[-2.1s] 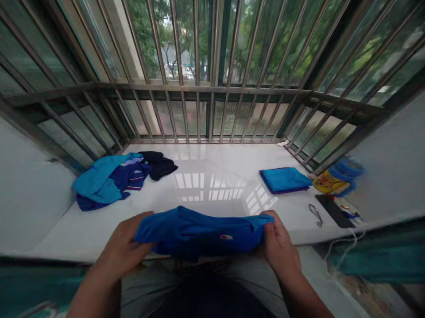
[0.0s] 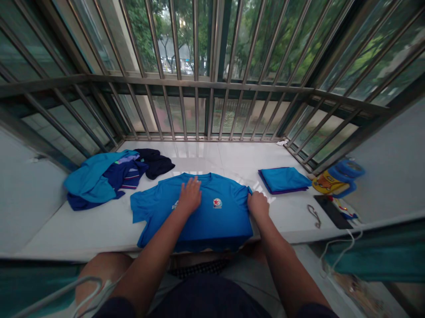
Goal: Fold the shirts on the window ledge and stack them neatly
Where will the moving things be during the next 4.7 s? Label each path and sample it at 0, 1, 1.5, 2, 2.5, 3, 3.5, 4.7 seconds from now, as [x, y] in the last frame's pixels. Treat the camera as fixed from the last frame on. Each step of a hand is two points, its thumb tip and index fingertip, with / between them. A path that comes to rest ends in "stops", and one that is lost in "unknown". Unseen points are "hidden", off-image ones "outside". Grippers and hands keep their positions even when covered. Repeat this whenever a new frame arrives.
blue T-shirt with white logos: [199, 214] [190, 211] [190, 210] [190, 210] [191, 212] [198, 213] [195, 214] [201, 210]
left hand: [200, 192]/[200, 183] [220, 194]/[218, 194] [216, 194]/[218, 192] [217, 193]/[219, 193] [140, 204]/[128, 209] [170, 216]/[171, 202] [157, 221]/[155, 212] [170, 193]/[172, 185]
right hand: [250, 193]/[254, 195] [227, 218]/[230, 209] [232, 213]/[233, 202] [223, 190]/[228, 180] [223, 190]/[229, 180] [223, 190]/[228, 180] [215, 190]/[218, 180] [179, 213]/[176, 209]

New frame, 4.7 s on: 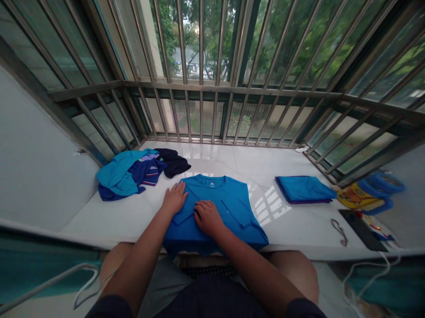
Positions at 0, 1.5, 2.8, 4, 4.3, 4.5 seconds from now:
blue T-shirt with white logos: [216, 212] [211, 224] [215, 216] stops
left hand: [187, 193]/[188, 185] [175, 196]/[178, 194] [178, 214]/[182, 213] [177, 196]/[183, 192] [174, 222]/[173, 215] [171, 227]/[167, 226]
right hand: [195, 213]/[192, 209] [252, 205]/[249, 205] [254, 219]/[250, 214] [258, 200]/[253, 197] [259, 231]/[256, 222] [259, 236]/[257, 228]

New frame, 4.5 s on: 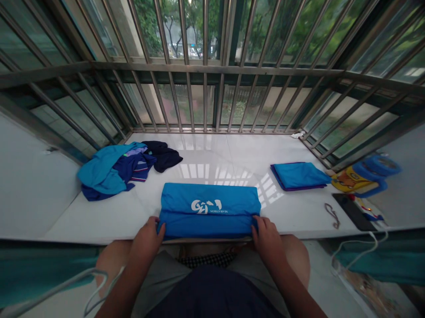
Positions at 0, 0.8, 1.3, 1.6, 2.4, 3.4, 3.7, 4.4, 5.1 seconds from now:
blue T-shirt with white logos: [209, 210] [209, 214] [214, 207] [211, 207] [229, 206] [240, 193] [283, 176] [301, 173] [301, 173]
left hand: [163, 224]/[160, 222] [160, 228]/[156, 231] [160, 210]/[161, 205] [172, 214]/[173, 208] [192, 213]/[195, 208] [181, 215]/[184, 212] [181, 215]/[185, 213] [181, 216]/[185, 213] [108, 175]/[94, 178]
right hand: [254, 226]/[252, 218] [261, 233]/[265, 236] [269, 210]/[268, 206] [255, 208]/[256, 202] [258, 191]/[260, 186] [258, 182]/[258, 185] [302, 158]/[303, 162] [326, 161]/[331, 160] [241, 211]/[241, 203]

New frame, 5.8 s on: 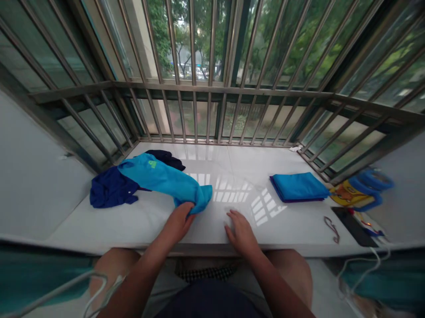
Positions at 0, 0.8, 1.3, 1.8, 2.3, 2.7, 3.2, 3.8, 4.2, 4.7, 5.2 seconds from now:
turquoise shirt with green logo: [166, 179] [178, 190] stops
black smartphone: [354, 226] [349, 227] [347, 227] [347, 229] [345, 227] [345, 228] [337, 229] [287, 234] [277, 236] stops
left hand: [190, 213]/[194, 208] [197, 226]/[200, 218] [197, 226]/[200, 218] [197, 226]/[200, 218] [197, 226]/[200, 219] [197, 226]/[200, 218] [209, 223]/[214, 214] [263, 203]/[265, 207] [263, 207]/[268, 212] [271, 229]/[269, 213] [267, 224]/[266, 215]

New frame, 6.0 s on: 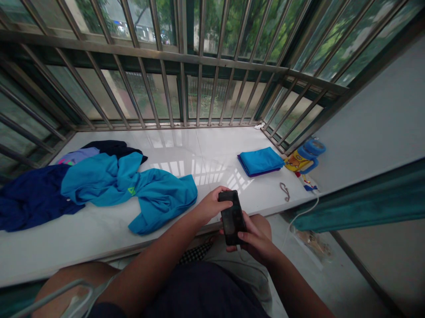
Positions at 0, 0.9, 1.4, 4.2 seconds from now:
black smartphone: [232, 217] [231, 217] [232, 218] [295, 185]
left hand: [233, 204]/[231, 194] [231, 199]/[231, 193] [230, 194]/[232, 191] [168, 217]/[166, 207]
right hand: [238, 233]/[231, 208] [237, 241]/[230, 211] [235, 242]/[230, 212] [294, 190]/[301, 185]

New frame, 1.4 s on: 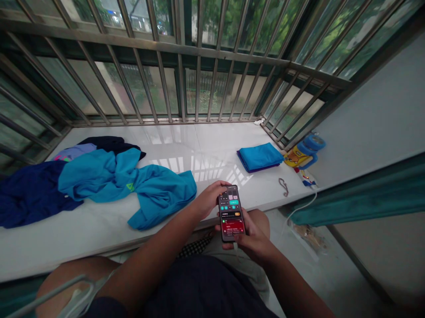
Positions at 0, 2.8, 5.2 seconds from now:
black smartphone: [231, 213] [294, 181] [295, 179]
left hand: [229, 189]/[231, 187] [168, 212]/[165, 203] [167, 212]/[165, 204]
right hand: [234, 237]/[229, 207] [293, 185]/[299, 181] [296, 180]/[294, 173]

